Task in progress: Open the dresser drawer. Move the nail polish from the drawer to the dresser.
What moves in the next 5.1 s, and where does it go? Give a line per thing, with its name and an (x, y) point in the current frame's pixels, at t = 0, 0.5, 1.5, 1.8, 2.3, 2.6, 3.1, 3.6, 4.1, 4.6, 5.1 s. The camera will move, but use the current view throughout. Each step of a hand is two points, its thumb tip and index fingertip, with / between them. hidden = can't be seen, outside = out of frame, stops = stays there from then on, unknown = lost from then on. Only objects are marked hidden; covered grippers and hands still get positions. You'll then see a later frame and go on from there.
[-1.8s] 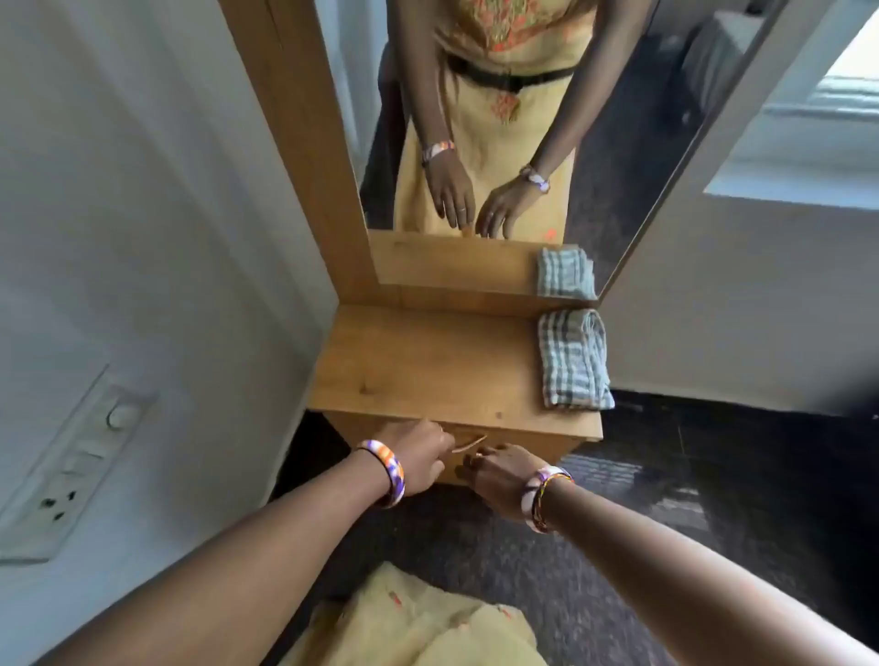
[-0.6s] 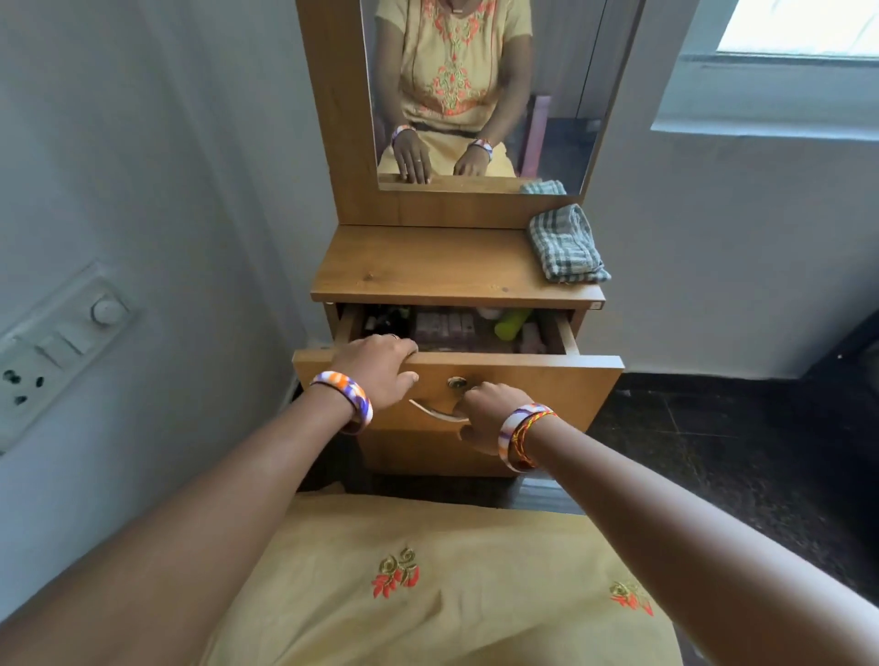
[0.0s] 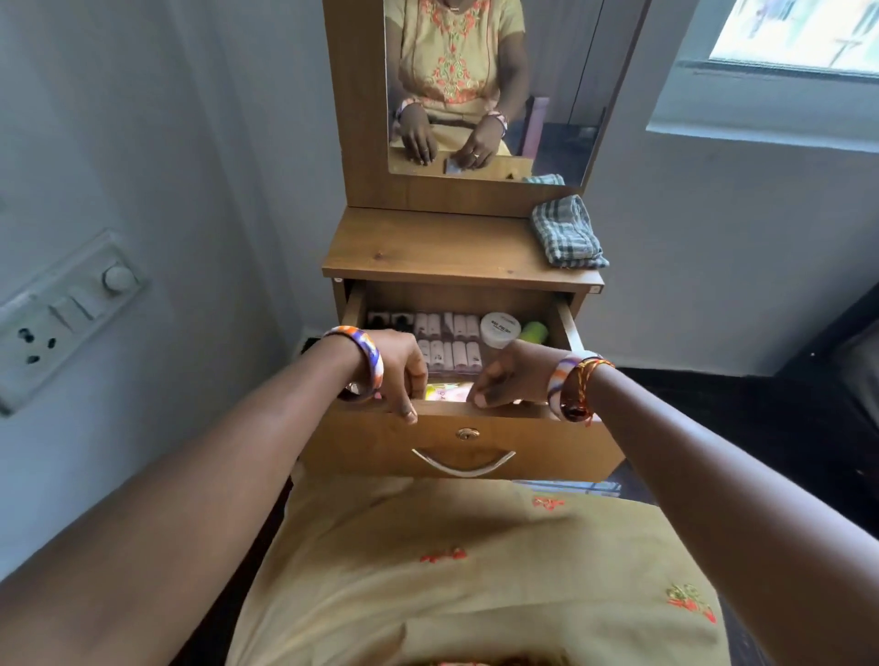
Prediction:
wooden dresser drawer: (461, 398) (462, 422) (467, 432) stops
yellow nail polish bottle: (376, 323) (376, 323) (379, 300) (380, 295) (373, 223) (373, 215) (366, 200) (364, 190) stops
beige square nail polish bottle: (402, 323) (402, 323) (405, 297) (406, 291) (413, 227) (404, 224) (391, 205) (388, 194) stops
left hand: (418, 417)/(418, 403) (421, 446)/(419, 432) (381, 320)/(378, 322) (379, 269)/(373, 274) (372, 192)/(365, 188) (386, 225)/(364, 202) (365, 211)/(349, 202) (360, 198)/(341, 185) (382, 217)/(372, 215) (374, 339)/(381, 335) (377, 370)/(377, 345)
right hand: (473, 397)/(466, 394) (479, 432)/(467, 432) (411, 330)/(389, 325) (409, 290)/(398, 288) (426, 220)/(406, 200) (405, 239)/(407, 203) (402, 219)/(400, 212) (397, 204)/(401, 202) (398, 220)/(400, 220) (406, 353)/(396, 340) (399, 354)/(376, 343)

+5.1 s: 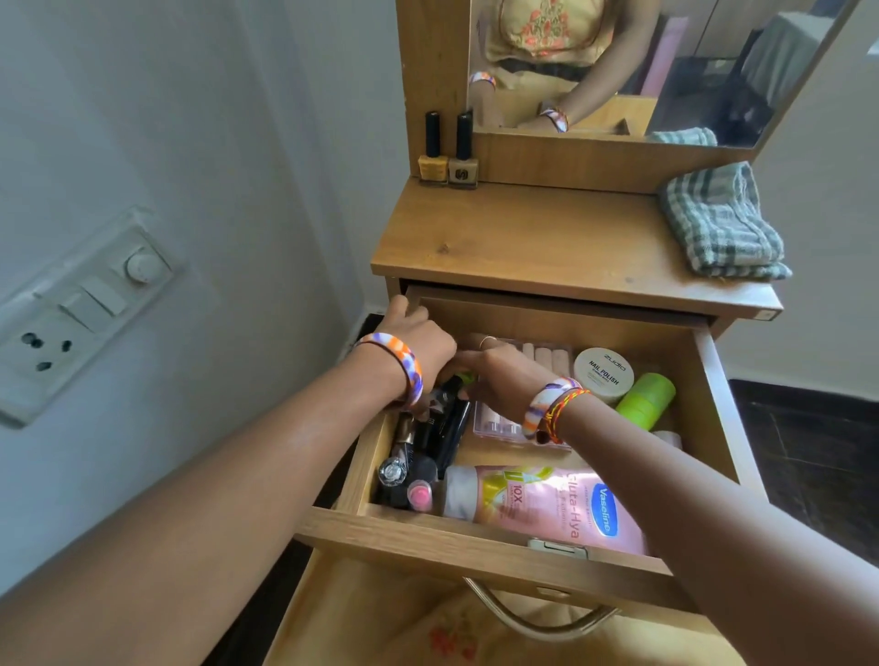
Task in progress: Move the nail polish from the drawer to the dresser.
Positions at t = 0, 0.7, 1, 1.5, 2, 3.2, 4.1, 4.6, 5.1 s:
green nail polish bottle: (463, 379) (483, 346) (487, 339) (496, 319) (490, 225) (449, 166) stops
dark nail polish with white cap: hidden hidden hidden (423, 367) (448, 209) (424, 160) stops
black nail polish with blue-white label: (437, 404) (437, 404) (437, 404) (437, 404) (437, 404) (437, 404) (437, 404) (434, 424) (491, 357)
left hand: (432, 399)/(435, 364) (414, 370)/(425, 360) (421, 362)/(426, 361) (410, 351)/(423, 346) (453, 224)/(443, 203) (426, 165)/(407, 154) (408, 405)/(414, 399) (418, 398)/(419, 385) (461, 410)/(447, 390)
right hand: (462, 381)/(434, 361) (482, 337)/(483, 331) (488, 327)/(492, 325) (497, 295)/(505, 306) (489, 203)/(502, 203) (467, 190)/(475, 182) (446, 410)/(428, 399) (430, 414)/(415, 396) (510, 348)/(481, 322)

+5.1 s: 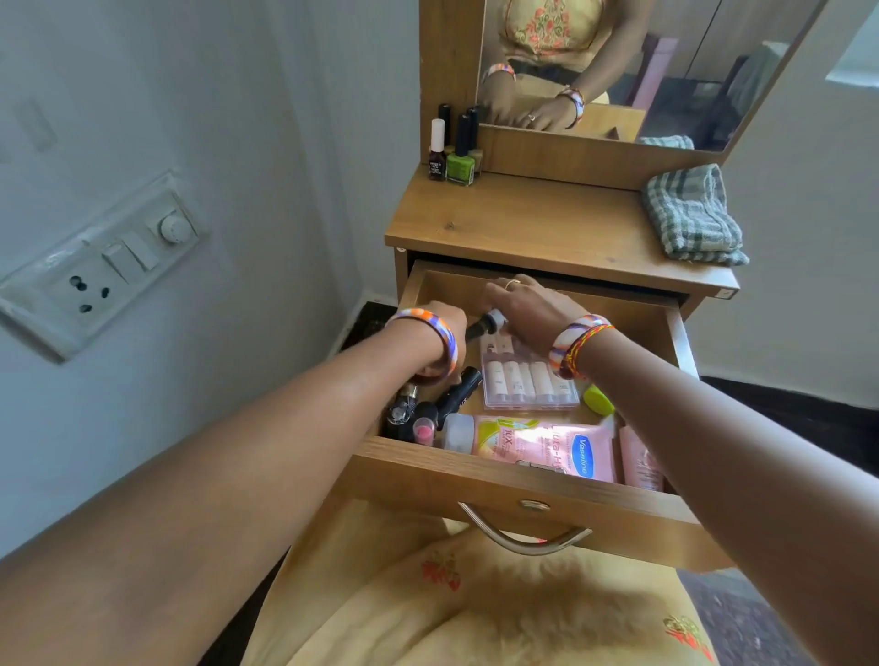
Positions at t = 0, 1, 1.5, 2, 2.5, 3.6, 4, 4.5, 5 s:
long black cosmetic tube: (459, 391) (455, 221) (429, 158) (439, 158) (440, 148) stops
black nail polish with blue-white label: (488, 324) (529, 218) (479, 193) (461, 174) stops
mauve bottle with gold cap: (407, 397) (407, 397) (407, 397) (407, 397) (407, 397) hidden hidden (440, 332) (441, 221)
nude nail polish with wide black cap: (426, 412) (426, 412) (426, 412) (426, 412) (426, 412) (426, 412) (426, 412) (466, 348) (510, 233)
left hand: (459, 368)/(448, 351) (459, 228)/(452, 208) (439, 167)/(433, 133) (443, 162)/(423, 139) (446, 214)/(439, 199) (388, 369)/(408, 367) (403, 371)/(407, 374) (438, 321)/(450, 306) (440, 203)/(441, 209)
right hand: (504, 315)/(480, 292) (523, 229)/(532, 212) (467, 198)/(483, 180) (457, 184)/(468, 166) (479, 215)/(482, 199) (444, 406)/(432, 379) (428, 419)/(411, 391) (472, 335)/(465, 327) (501, 238)/(509, 226)

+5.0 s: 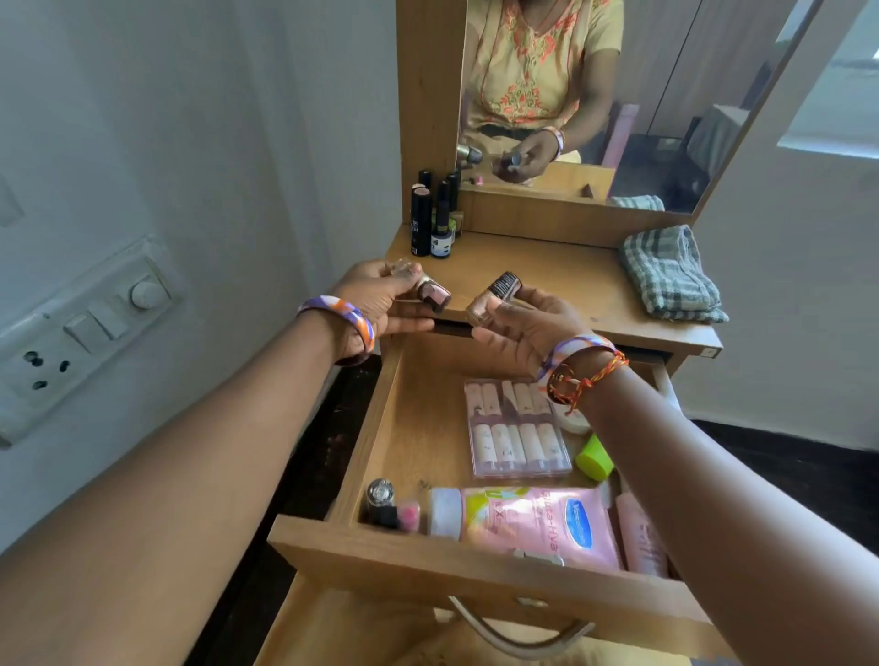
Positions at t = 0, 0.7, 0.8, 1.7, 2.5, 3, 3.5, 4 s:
mauve bottle with gold cap: (423, 286) (420, 236) stops
nude nail polish with wide black cap: (493, 298) (448, 251) (445, 249) (442, 248) (442, 248) (442, 248) (442, 248) hidden
nail polish with silver cap: (379, 499) (379, 499) (379, 499) (379, 499) (402, 416) (416, 363) (410, 263) (415, 256)
pink lip balm tube: (409, 516) (409, 516) (409, 516) (409, 516) (415, 502) (465, 369) (449, 260) (438, 256)
left hand: (422, 269)/(423, 274) (422, 234)/(405, 212) (419, 231)/(402, 211) (453, 347)/(449, 323) (390, 471)/(399, 460) (420, 351)/(431, 339) (414, 250)/(406, 240) (419, 250)/(408, 228)
right hand: (485, 303)/(492, 289) (438, 253)/(454, 230) (436, 252)/(451, 231) (451, 304)/(462, 287) (416, 503)/(393, 479) (475, 344)/(471, 346) (455, 254)/(454, 236) (438, 265)/(444, 247)

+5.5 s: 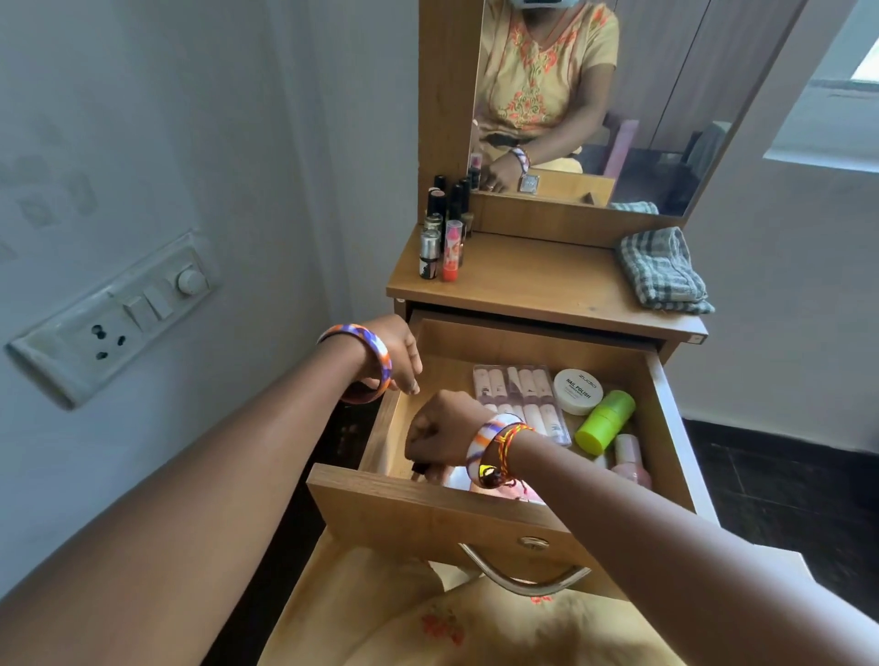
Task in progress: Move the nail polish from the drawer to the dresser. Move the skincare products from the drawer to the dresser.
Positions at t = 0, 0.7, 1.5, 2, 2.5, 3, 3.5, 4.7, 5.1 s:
slim peach gloss with black cap: (419, 468) (441, 266) stops
pink Vaseline lotion tube: (501, 488) (501, 488) (501, 488) (532, 457) (564, 288) (549, 241) (547, 234) (557, 241) (557, 241)
left hand: (420, 388)/(418, 376) (451, 280)/(436, 268) (492, 431)/(474, 423) (479, 444)/(478, 428) (529, 281)/(515, 252) (527, 267)/(536, 246) (526, 264)/(536, 236) (483, 413)/(490, 416) (474, 416)/(485, 413)
right hand: (405, 440)/(404, 442) (481, 276)/(484, 280) (510, 403)/(499, 393) (529, 450)/(513, 406) (569, 314)/(562, 261) (541, 262)/(542, 228) (545, 242)/(537, 211) (560, 415)/(565, 404) (561, 427)/(568, 420)

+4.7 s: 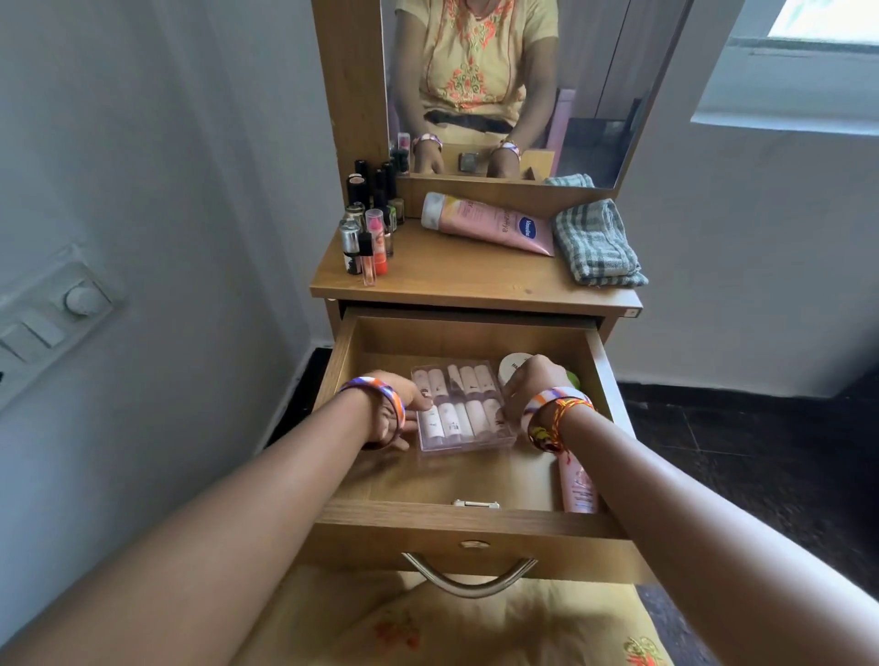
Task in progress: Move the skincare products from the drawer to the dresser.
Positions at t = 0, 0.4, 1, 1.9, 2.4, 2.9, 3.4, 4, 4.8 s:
clear plastic box of nail tips: (460, 405) (451, 396) (468, 292) (439, 261) stops
round white nail polish remover jar: (516, 368) (516, 368) (516, 368) (516, 368) (514, 374) (496, 392) (523, 277) (505, 251) (515, 256)
lime green cylindrical bottle: (571, 380) (571, 380) (571, 380) (571, 380) (571, 380) (571, 380) (571, 380) (571, 380) (541, 391)
left hand: (424, 411)/(434, 412) (410, 418)/(420, 414) (431, 314)/(441, 303) (404, 287)/(403, 250) (490, 379)/(494, 360) (474, 386)/(478, 369) (493, 277)/(501, 263) (498, 274)/(512, 254) (554, 379)/(544, 364)
right hand: (506, 403)/(511, 390) (501, 418)/(506, 411) (500, 336)/(503, 309) (460, 291)/(472, 273) (503, 389)/(511, 362) (488, 416)/(475, 372) (503, 293)/(514, 266) (508, 270)/(500, 240) (556, 390)/(537, 352)

